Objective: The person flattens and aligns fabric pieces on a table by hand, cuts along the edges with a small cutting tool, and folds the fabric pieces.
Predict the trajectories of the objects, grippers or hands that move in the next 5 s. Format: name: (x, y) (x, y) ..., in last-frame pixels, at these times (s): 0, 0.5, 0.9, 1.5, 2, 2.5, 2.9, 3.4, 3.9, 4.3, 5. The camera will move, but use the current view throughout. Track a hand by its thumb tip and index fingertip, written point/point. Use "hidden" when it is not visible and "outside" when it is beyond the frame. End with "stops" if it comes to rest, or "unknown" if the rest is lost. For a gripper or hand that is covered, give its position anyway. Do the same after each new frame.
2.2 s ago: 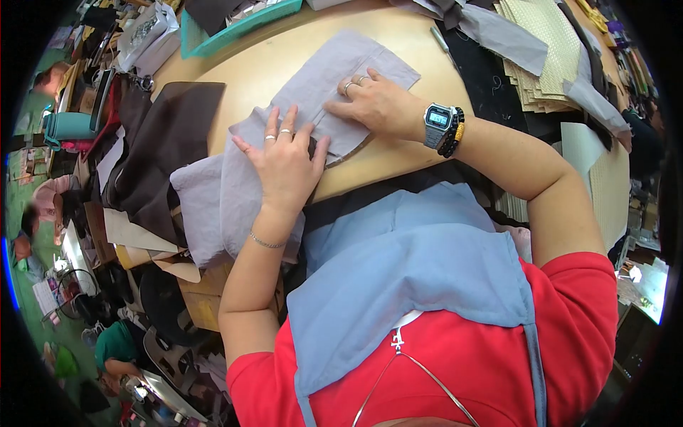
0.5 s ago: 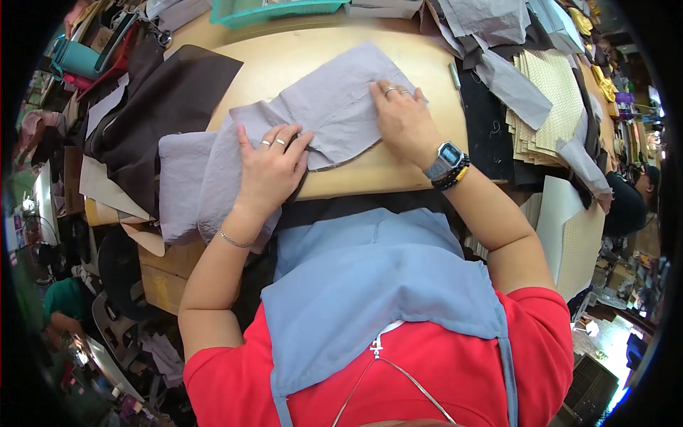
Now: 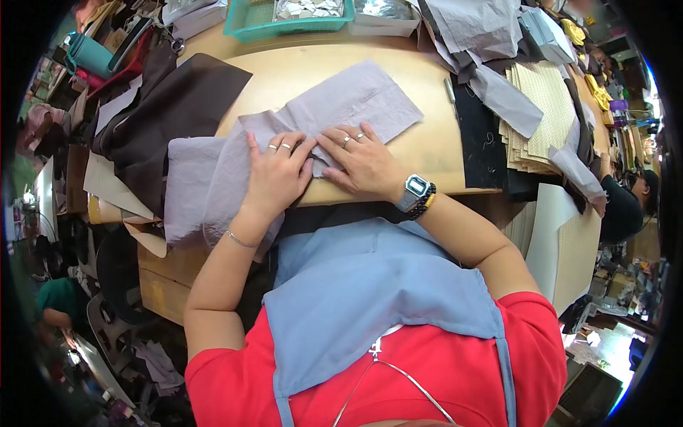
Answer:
lavender fabric piece with dark backing: (293, 128) (296, 128) (288, 127) (285, 132) (336, 128) (437, 103) (448, 98) (456, 86) (445, 96) (412, 163) (586, 64)
left hand: (306, 160)/(312, 141) (306, 159)/(311, 141) (304, 160)/(312, 141) (305, 158)/(311, 145) (413, 202)/(437, 180) (336, 154)/(311, 117) (363, 195)/(351, 179) (380, 162)/(384, 161) (334, 132)/(353, 131) (341, 142)/(372, 126) (252, 110)/(237, 95)
right hand: (330, 170)/(323, 138) (375, 116)/(382, 86) (324, 176)/(317, 139) (382, 109)/(397, 81) (337, 184)/(338, 144) (511, 93)/(504, 83) (520, 94)/(514, 92) (524, 80)/(515, 75) (501, 84)/(507, 73) (411, 157)/(401, 141) (624, 114)/(616, 105)

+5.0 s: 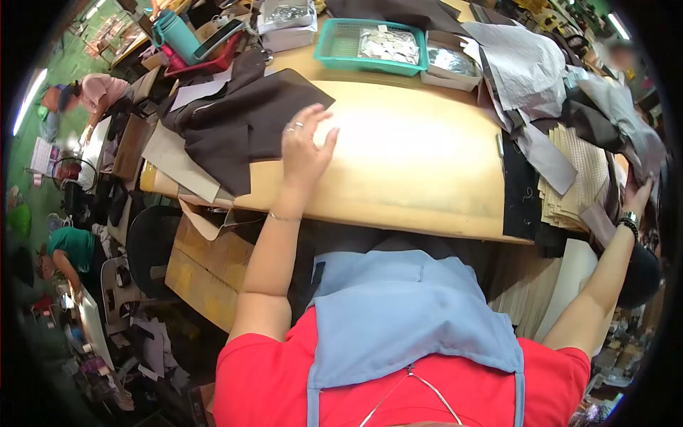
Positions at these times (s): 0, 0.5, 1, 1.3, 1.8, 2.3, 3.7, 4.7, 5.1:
dark brown fabric piece with lavender lining: (240, 117) (278, 107) (376, 162) (378, 168) (371, 176) (334, 152) (367, 151) (400, 151) (379, 154)
small gray-handled cutting tool: (499, 147) (499, 147) (499, 147) (499, 147) (500, 149) (606, 187) (441, 196) (527, 183) (491, 187)
left hand: (336, 131)/(325, 114) (348, 115)/(344, 112) (411, 193)/(416, 174) (321, 131)/(296, 119) (285, 116)/(278, 111) (349, 120)/(347, 108) (423, 212)/(428, 180) (312, 147)/(320, 127) (391, 174)/(408, 145)
right hand: (649, 170)/(643, 161) (506, 167)/(499, 155) (506, 180)/(515, 166) (501, 171)/(511, 164) (504, 163)/(506, 165) (599, 167)/(604, 171) (435, 196)/(429, 178) (514, 172)/(521, 160) (474, 180)/(480, 167)

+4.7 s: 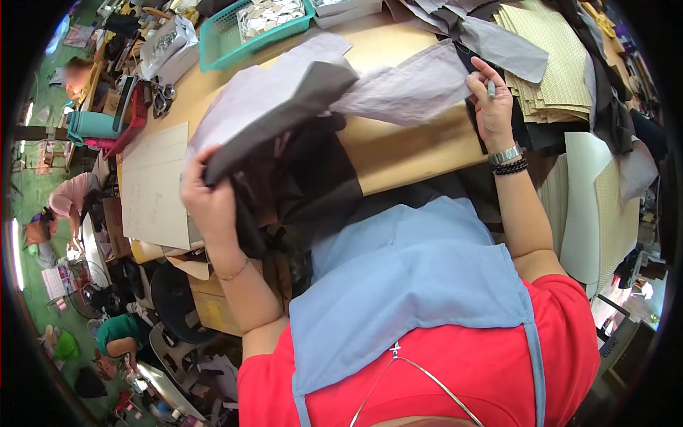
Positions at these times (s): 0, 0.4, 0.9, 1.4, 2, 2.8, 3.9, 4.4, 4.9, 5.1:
dark brown fabric piece with lavender lining: (293, 133) (274, 150) (272, 145) (273, 123) (230, 119) (235, 129) (271, 115) (268, 153) (282, 146) (284, 147)
small gray-handled cutting tool: (490, 85) (445, 107) (422, 115) (470, 79) (402, 72) (439, 75) (441, 62) (404, 105) (435, 92) (400, 109)
left hand: (224, 169)/(218, 149) (309, 154)/(305, 118) (362, 152)/(367, 149) (232, 170)/(223, 134) (243, 190)/(221, 172) (293, 61)/(300, 53) (358, 58)/(356, 59) (314, 108)/(302, 121) (334, 77)/(328, 73) (319, 69)/(324, 66)
right hand: (467, 79)/(470, 61) (420, 109)/(422, 90) (396, 132)/(393, 99) (452, 77)/(443, 61) (394, 64)/(386, 63) (426, 54)/(401, 38) (410, 52)/(431, 60) (384, 97)/(402, 100) (401, 96)/(424, 90) (370, 121)/(390, 104)

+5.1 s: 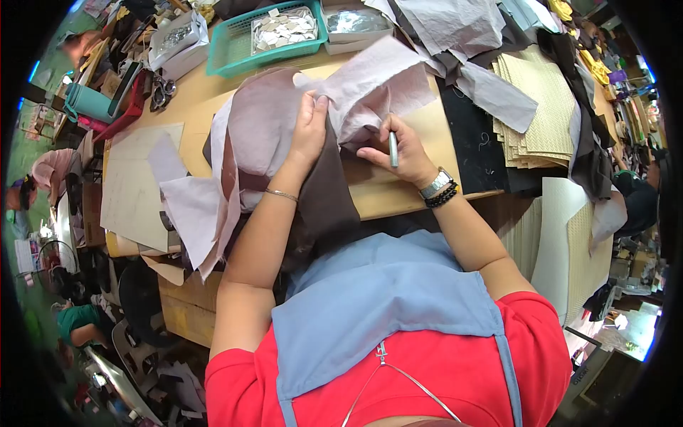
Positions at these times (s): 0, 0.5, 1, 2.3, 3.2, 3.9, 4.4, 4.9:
dark brown fabric piece with lavender lining: (277, 165) (281, 166) (289, 185) hidden hidden hidden hidden (285, 181)
small gray-handled cutting tool: (393, 145) (390, 161) (398, 193) (395, 155) (394, 157) (399, 152) (397, 152) (403, 136)
left hand: (323, 95)/(327, 93) (332, 112)/(337, 106) (366, 178)/(344, 141) unknown
right hand: (363, 152)/(384, 139) (374, 153)/(387, 156) (381, 192)/(395, 190) (375, 166)/(374, 159) (374, 166)/(373, 160) (376, 163)/(376, 157) (378, 156)/(378, 151) (381, 144)/(384, 139)

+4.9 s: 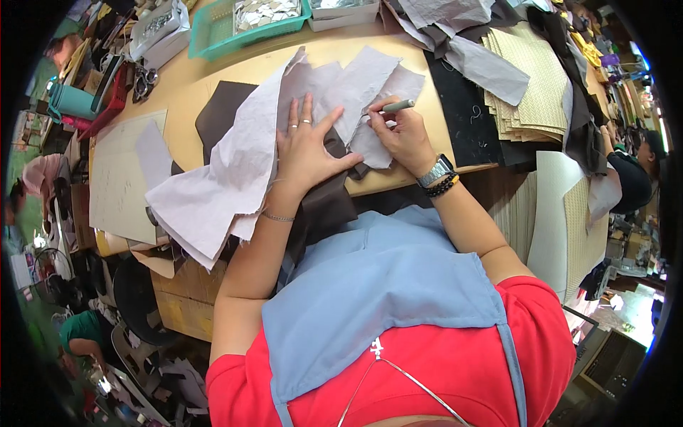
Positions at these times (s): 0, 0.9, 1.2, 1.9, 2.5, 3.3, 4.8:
small gray-handled cutting tool: (393, 108) (409, 97) (406, 91) (416, 66) (437, 68) (398, 112) (430, 60)
right hand: (370, 116)/(373, 111) (386, 103)/(388, 96) (387, 96)/(389, 91) (397, 71)/(400, 68) (414, 67)/(416, 66) (375, 123)/(374, 118) (413, 58)/(412, 58)

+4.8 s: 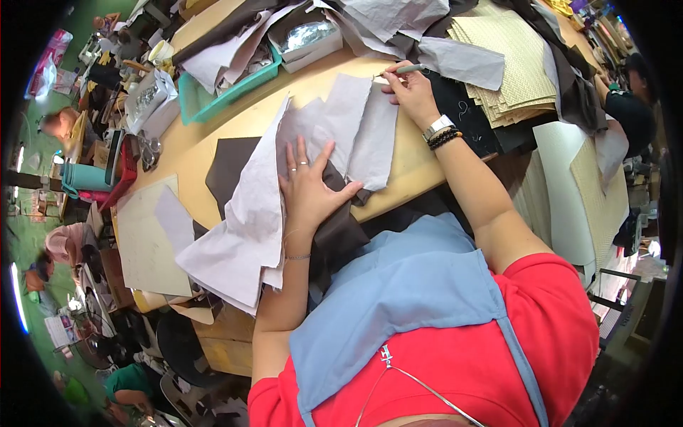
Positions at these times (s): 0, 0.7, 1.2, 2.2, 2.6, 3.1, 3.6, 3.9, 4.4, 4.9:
dark brown fabric piece with lavender lining: (277, 197) (260, 199) (249, 199) stops
left hand: (359, 187)/(331, 143) (320, 127)/(308, 117) (291, 125)/(298, 118) (298, 135)/(310, 122) (303, 140)/(311, 120) (306, 143)/(314, 120) stops
right hand: (386, 74)/(386, 74) (366, 134)/(360, 117) (344, 130)/(348, 118) (332, 132)/(322, 117) (333, 134)/(323, 119) (333, 134)/(324, 119) (335, 126)/(327, 101) (336, 126)/(328, 104) stops

